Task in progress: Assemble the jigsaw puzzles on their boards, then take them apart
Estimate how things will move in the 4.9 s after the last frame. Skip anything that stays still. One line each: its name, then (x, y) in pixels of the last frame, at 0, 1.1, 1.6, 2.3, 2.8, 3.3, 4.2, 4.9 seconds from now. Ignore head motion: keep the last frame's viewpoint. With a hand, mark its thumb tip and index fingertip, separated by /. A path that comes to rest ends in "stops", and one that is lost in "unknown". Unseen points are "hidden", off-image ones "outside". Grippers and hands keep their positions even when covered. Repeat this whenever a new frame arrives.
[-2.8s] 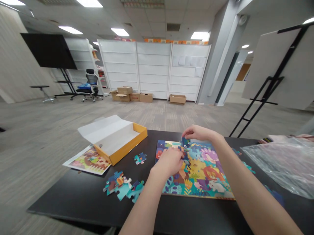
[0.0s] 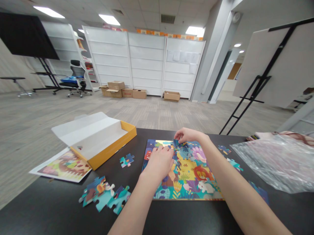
left hand: (173, 159)/(172, 158) (173, 159)/(172, 157) (179, 163)/(177, 158) (183, 165)/(180, 159) (183, 166)/(181, 161) (185, 165)/(183, 161) (183, 165)/(180, 160) (181, 165)/(179, 161)
right hand: (180, 143)/(174, 141) (181, 146)/(176, 140) (181, 148)/(175, 141) (183, 149)/(176, 142) (182, 149)/(176, 142) (182, 148)/(176, 142) (182, 148)/(177, 143) (183, 145)/(176, 141)

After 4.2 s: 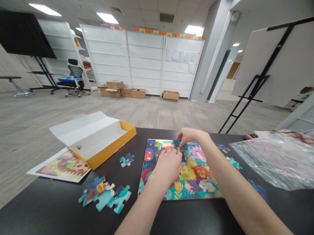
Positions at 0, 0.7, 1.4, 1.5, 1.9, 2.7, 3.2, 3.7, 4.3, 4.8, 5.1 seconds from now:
dark blue puzzle piece: (177, 143) (176, 143) (176, 143) (176, 143) (176, 143) (176, 144) (186, 151) (184, 155) (186, 155) stops
left hand: (183, 164)/(179, 159) (181, 164)/(179, 160) (183, 164)/(180, 159) (183, 164)/(180, 159) (183, 164)/(180, 160) (182, 164)/(180, 160) (168, 156)/(172, 153) (160, 211)/(164, 181) (161, 205)/(164, 181) (95, 188)/(103, 175) (92, 192)/(103, 175)
right hand: (181, 147)/(177, 142) (182, 144)/(176, 140) (181, 141)/(176, 140) (181, 141)/(176, 140) (181, 142)/(177, 140) (182, 146)/(177, 142) (185, 149)/(183, 147) (181, 165)/(179, 150) (181, 163)/(179, 150) (182, 157)/(182, 151) (182, 154)/(182, 151)

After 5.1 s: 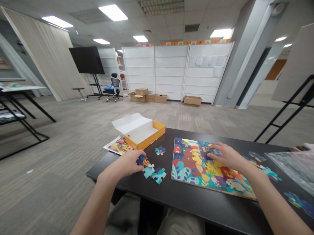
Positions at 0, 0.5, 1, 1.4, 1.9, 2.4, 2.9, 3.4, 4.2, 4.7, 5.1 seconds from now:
light teal and white puzzle piece: (148, 172) (148, 172) (149, 168) (182, 151) (216, 156) (220, 163) (226, 169) (224, 170) hidden hidden hidden
blue and orange puzzle piece: (142, 161) (151, 156) stops
left hand: (141, 166)/(146, 157) (148, 166)/(154, 160) (148, 169)/(150, 163) (180, 152)/(179, 147) (211, 157)/(213, 158) (206, 163)/(209, 163) (204, 164)/(208, 164) (210, 167)/(213, 167) (175, 156)/(176, 156) (132, 158)/(134, 158) (135, 171)/(138, 162)
right hand: (207, 153)/(207, 151) (208, 153)/(207, 151) (209, 153)/(208, 151) (207, 150)/(205, 148) (219, 158)/(213, 154) (219, 162)/(215, 160) (224, 167)/(220, 163) (220, 168)/(217, 163) (219, 164)/(219, 163) (218, 151)/(219, 154) (217, 147)/(221, 154)

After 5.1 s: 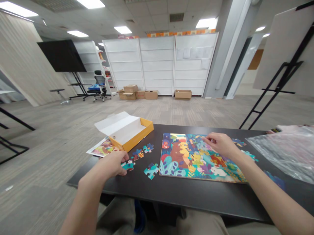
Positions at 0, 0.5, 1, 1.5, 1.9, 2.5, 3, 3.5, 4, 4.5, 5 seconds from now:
teal and maroon puzzle piece: (128, 166) (128, 167) (141, 153) (189, 154) (194, 154) (197, 156) (198, 157) (197, 159) (198, 159) hidden hidden
left hand: (122, 173)/(126, 163) (126, 171)/(129, 162) (143, 157)/(144, 154) (187, 161)/(190, 153) (190, 154)/(190, 152) (192, 162)/(194, 158) (194, 160)/(194, 160) (193, 161)/(195, 158) (194, 161)/(197, 160) (154, 146)/(156, 143) (149, 170)/(152, 159)
right hand: (203, 139)/(207, 144) (203, 139)/(207, 144) (202, 139)/(205, 144) (192, 151)/(193, 152) (196, 154)/(198, 153) (199, 158)/(201, 155) (200, 156)/(201, 155) (203, 162)/(198, 156) (201, 160)/(201, 158) (200, 160)/(201, 157) (197, 151)/(202, 154)

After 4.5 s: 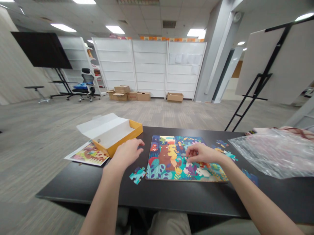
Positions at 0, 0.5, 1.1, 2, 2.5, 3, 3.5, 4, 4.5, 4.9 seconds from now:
blue and turquoise puzzle piece: (136, 151) (136, 151) (136, 151) (163, 147) (172, 141) (187, 145) (188, 144) (189, 143) (187, 147) (201, 154)
left hand: (141, 150)/(144, 146) (135, 175)/(140, 163) (134, 156)/(134, 153) (164, 151)/(165, 146) (169, 141)/(171, 140) (185, 148)/(187, 147) (170, 146)/(175, 145) (173, 147)/(175, 146) (183, 151)/(184, 149) (184, 156)/(188, 157)
right hand: (186, 162)/(188, 159) (184, 153)/(189, 156) (184, 154)/(188, 156) (187, 148)/(189, 151) (192, 140)/(191, 143) (189, 146)/(187, 144) (190, 145)/(190, 145) (190, 144)/(192, 146) (191, 148)/(190, 145) (203, 157)/(201, 155)

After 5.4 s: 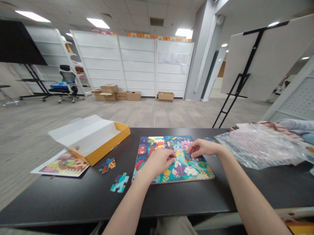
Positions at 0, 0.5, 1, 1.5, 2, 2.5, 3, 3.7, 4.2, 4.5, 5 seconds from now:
blue and turquoise puzzle piece: (189, 155) (190, 154) (188, 149) (189, 154) (185, 136) (180, 140) (177, 141) (177, 143) hidden hidden hidden
left hand: (173, 159)/(176, 159) (174, 160)/(175, 161) (174, 159)/(175, 161) (173, 160)/(175, 161) (163, 152)/(165, 154) (163, 152)/(164, 154) (164, 154)/(166, 155) (162, 151)/(163, 153) (138, 143)/(140, 143) (130, 142)/(131, 142) (109, 158)/(112, 153)
right hand: (191, 159)/(188, 156) (191, 161)/(188, 156) (190, 152)/(191, 149) (189, 160)/(188, 156) (186, 139)/(186, 135) (182, 137)/(179, 137) (179, 144)/(176, 141) (179, 147)/(176, 145) (179, 147)/(176, 146) (180, 147)/(176, 146) (179, 147)/(178, 148)

